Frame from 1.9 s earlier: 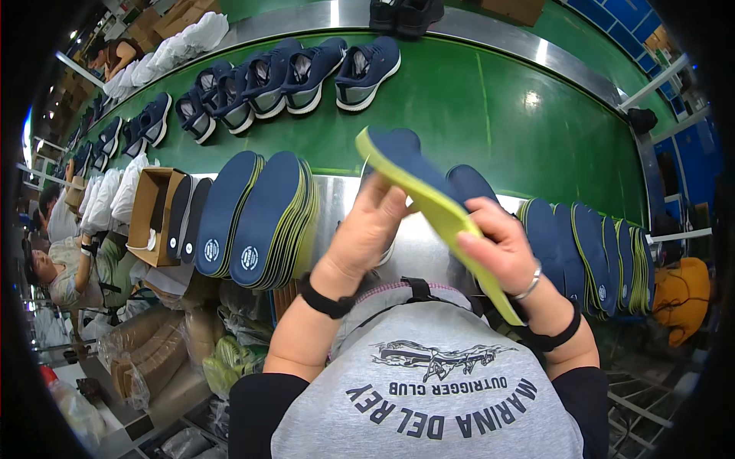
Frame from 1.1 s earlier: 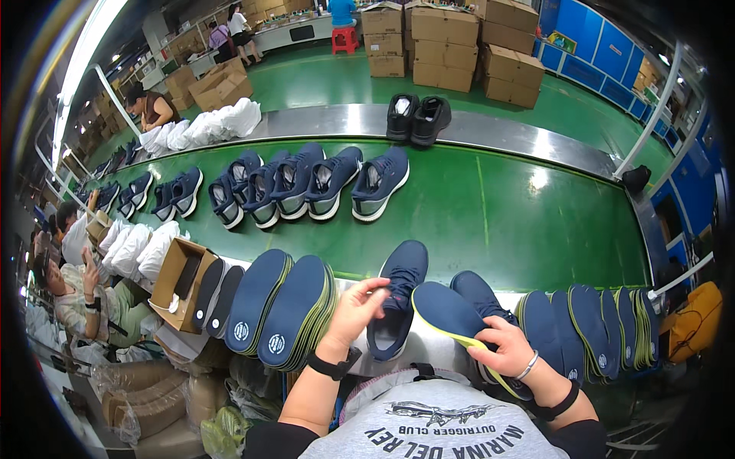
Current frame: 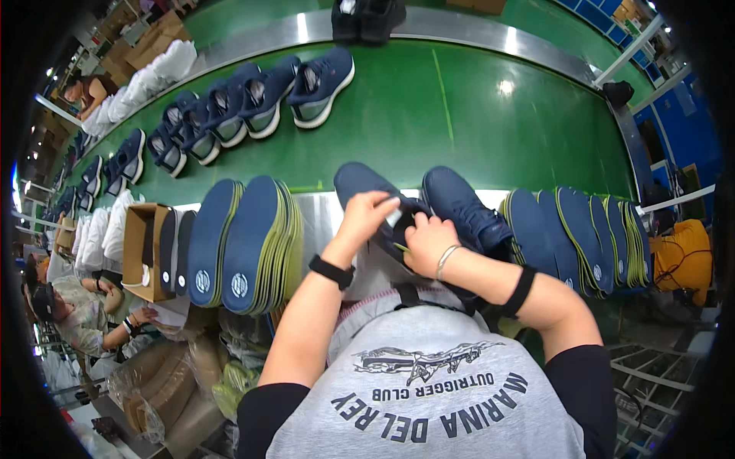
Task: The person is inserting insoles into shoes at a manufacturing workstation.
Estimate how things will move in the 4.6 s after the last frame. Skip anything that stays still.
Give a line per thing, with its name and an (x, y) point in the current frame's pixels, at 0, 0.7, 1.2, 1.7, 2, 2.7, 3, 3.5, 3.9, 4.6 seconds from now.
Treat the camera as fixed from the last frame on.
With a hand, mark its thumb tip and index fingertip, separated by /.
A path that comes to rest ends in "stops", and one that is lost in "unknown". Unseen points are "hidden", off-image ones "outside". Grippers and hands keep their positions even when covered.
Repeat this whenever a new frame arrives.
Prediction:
navy sneaker with white sole: (379, 209) (371, 204) (381, 215) (382, 215) (383, 217) (380, 214) (380, 217) (387, 223) (388, 231) (384, 220)
left hand: (396, 202)/(393, 200) (394, 200)/(390, 205) (400, 206)/(396, 203) (401, 205)/(397, 202) (400, 205)/(398, 202) (404, 239)/(383, 210) (383, 223)/(372, 202) (377, 205)/(365, 179) (375, 208)/(366, 185) (377, 201)/(370, 179)
right hand: (409, 257)/(418, 240) (418, 256)/(422, 251) (418, 259)/(416, 251) (420, 260)/(419, 256) (434, 285)/(424, 266) (409, 283)/(405, 247) (402, 278)/(403, 253) (390, 193)/(394, 183) stops

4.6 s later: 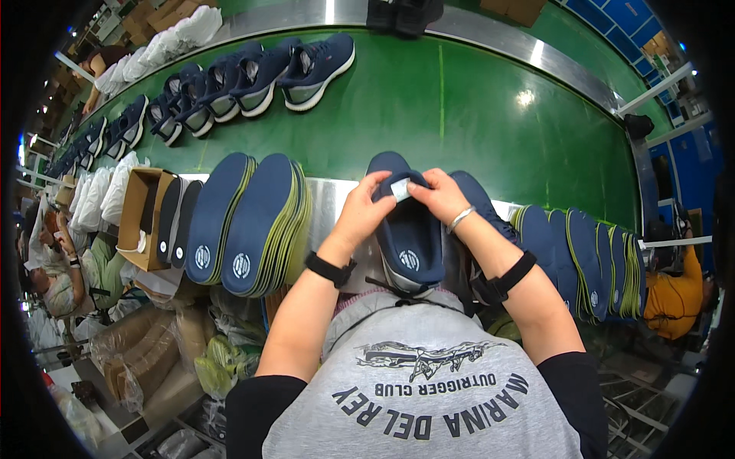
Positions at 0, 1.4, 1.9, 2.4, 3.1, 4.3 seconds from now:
navy sneaker with white sole: (403, 221) (407, 225) (406, 225) (407, 226) (408, 228) (421, 207)
navy sneaker with white sole: (482, 216) (482, 216) (482, 216) (482, 216) (482, 216) (468, 237)
left hand: (396, 201)/(391, 177) (402, 202)/(396, 191) (395, 195)/(396, 184) (400, 199)/(401, 183) (399, 197)/(400, 184) (423, 270)/(412, 260)
right hand: (410, 189)/(416, 188) (393, 293)/(410, 265) (408, 196)/(415, 185) (407, 195)/(412, 193) (412, 197)/(418, 189) (456, 311)/(464, 295)

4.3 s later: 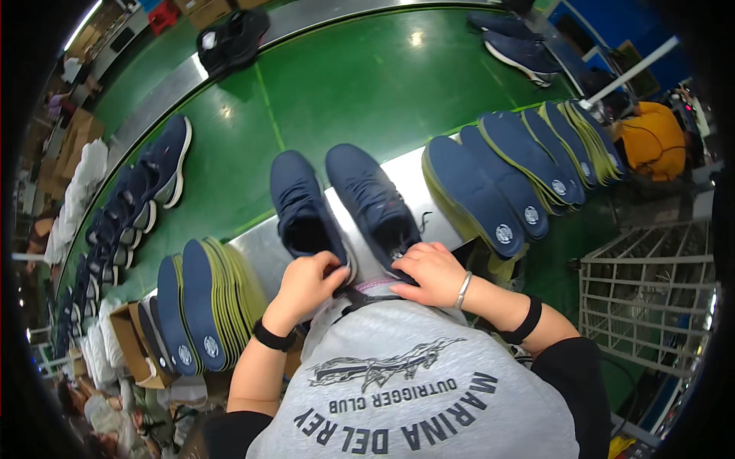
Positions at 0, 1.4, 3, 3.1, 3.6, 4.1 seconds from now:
navy sneaker with white sole: (305, 215) (300, 215) (303, 230) (304, 226) (320, 215) (316, 212)
navy sneaker with white sole: (373, 210) (364, 217) (358, 205) (357, 203) (376, 189) (377, 187)
left hand: (340, 269)/(329, 265) (355, 251)/(328, 249) (358, 245)/(341, 244) (339, 286)/(321, 275) (365, 293)/(362, 282) (366, 285)/(363, 278)
right hand: (396, 289)/(399, 267) (531, 192)/(540, 164) (456, 199)/(446, 190) (400, 280)/(385, 256) (405, 276)/(410, 254) (410, 271)/(412, 251)

